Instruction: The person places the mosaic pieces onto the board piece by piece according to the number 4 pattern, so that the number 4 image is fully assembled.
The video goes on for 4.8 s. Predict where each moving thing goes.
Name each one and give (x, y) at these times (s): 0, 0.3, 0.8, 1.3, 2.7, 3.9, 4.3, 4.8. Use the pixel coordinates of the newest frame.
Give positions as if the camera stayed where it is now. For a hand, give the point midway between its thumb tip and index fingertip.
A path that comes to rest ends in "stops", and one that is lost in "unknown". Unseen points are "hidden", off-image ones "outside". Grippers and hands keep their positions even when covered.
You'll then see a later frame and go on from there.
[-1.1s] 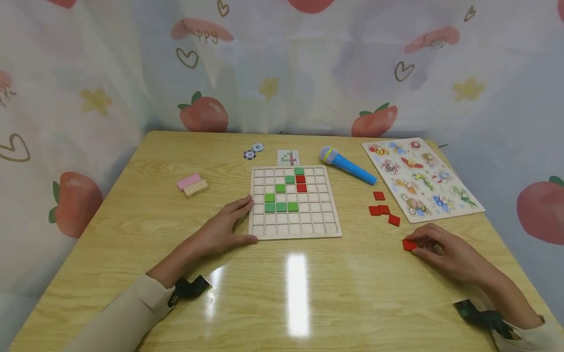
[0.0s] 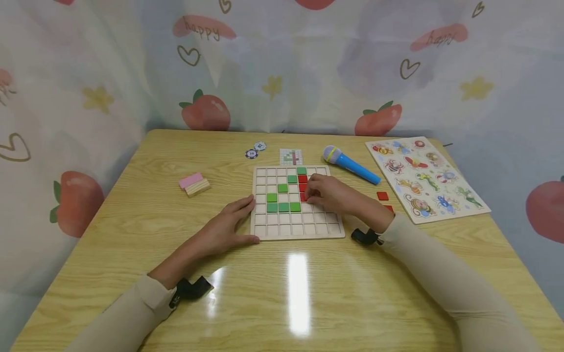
red square mosaic tile: (398, 221) (398, 221) (398, 221) (396, 221) (307, 206) stops
right hand: (309, 202) (323, 202) (407, 209) (401, 224) (308, 209) (319, 207) (390, 203) (391, 211)

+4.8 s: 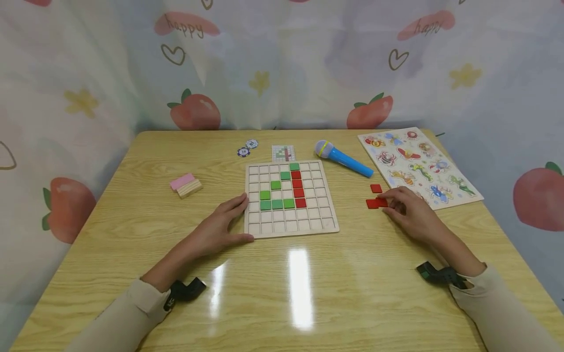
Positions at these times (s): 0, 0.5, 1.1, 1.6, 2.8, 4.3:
red square mosaic tile: (382, 202) (382, 199) (310, 212) (301, 212) stops
red square mosaic tile: (372, 203) (372, 203) (372, 203) (372, 203) (372, 203) (303, 224)
right hand: (384, 204) (384, 202) (314, 215) (304, 217) (375, 205) (310, 228)

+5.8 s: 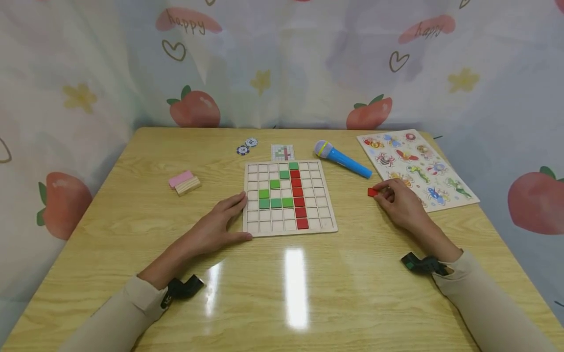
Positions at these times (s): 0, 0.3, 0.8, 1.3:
red square mosaic tile: (373, 192) (369, 193) (312, 200) (309, 201)
right hand: (379, 194) (372, 196) (316, 204) (311, 204)

